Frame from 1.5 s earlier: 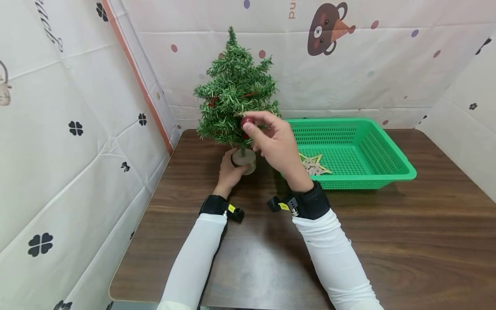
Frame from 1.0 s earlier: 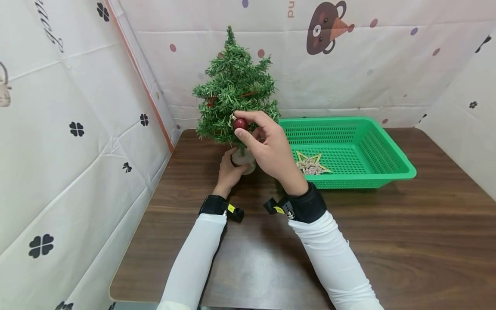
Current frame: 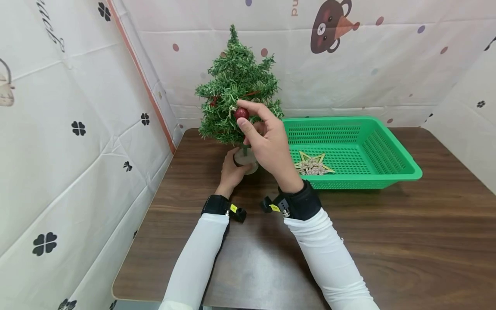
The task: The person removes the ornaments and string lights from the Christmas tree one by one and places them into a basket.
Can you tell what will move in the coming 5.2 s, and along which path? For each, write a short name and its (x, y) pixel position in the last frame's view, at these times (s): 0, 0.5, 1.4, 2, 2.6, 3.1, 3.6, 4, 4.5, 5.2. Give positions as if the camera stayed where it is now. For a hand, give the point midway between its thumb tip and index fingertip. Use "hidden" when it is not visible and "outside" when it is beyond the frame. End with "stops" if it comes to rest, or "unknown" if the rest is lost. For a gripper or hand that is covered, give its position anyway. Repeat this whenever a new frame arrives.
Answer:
red ball ornament: (241, 114) (251, 111) (245, 110) (258, 106) (258, 119) (280, 106) (299, 129) (310, 165) hidden hidden
right hand: (238, 111) (248, 109) (245, 108) (256, 103) (256, 117) (280, 101) (298, 128) (311, 168) (314, 171) (296, 162)

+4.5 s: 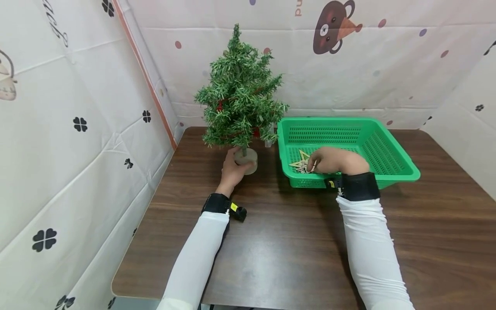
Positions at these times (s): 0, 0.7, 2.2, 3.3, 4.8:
right hand: (315, 171) (298, 162) (286, 161) (286, 151) (266, 159)

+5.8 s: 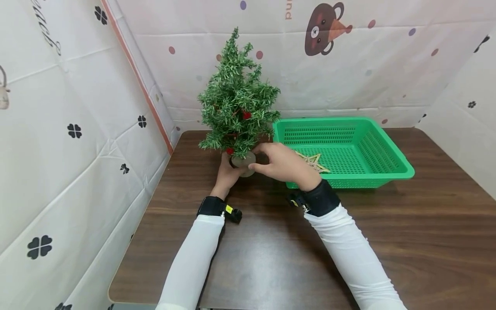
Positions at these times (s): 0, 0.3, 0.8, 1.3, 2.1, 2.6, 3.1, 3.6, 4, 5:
right hand: (251, 161) (260, 159) (258, 156) (258, 159) (264, 156) (265, 157) (266, 156) (261, 160) (259, 160) (259, 163)

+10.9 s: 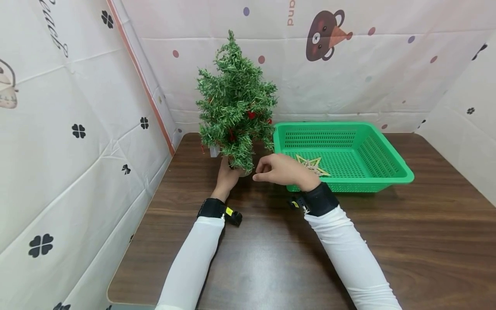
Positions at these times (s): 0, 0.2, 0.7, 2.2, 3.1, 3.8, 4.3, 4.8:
string lights with clear battery box: (215, 151) (215, 151) (215, 151) (215, 151) (215, 151) (231, 160) (226, 165) (233, 159)
right hand: (256, 178) (257, 179) (261, 184) (247, 183) (239, 169) (232, 162) (232, 167) (239, 158)

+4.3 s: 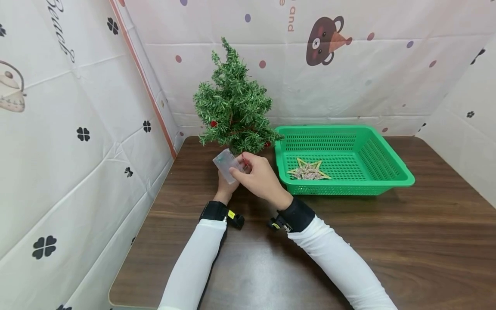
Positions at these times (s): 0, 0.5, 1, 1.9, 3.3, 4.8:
string lights with clear battery box: (229, 165) (236, 158) (229, 162) (257, 129) (284, 118) (312, 109)
right hand: (233, 169) (240, 160) (236, 163) (265, 132) (297, 111) (328, 98)

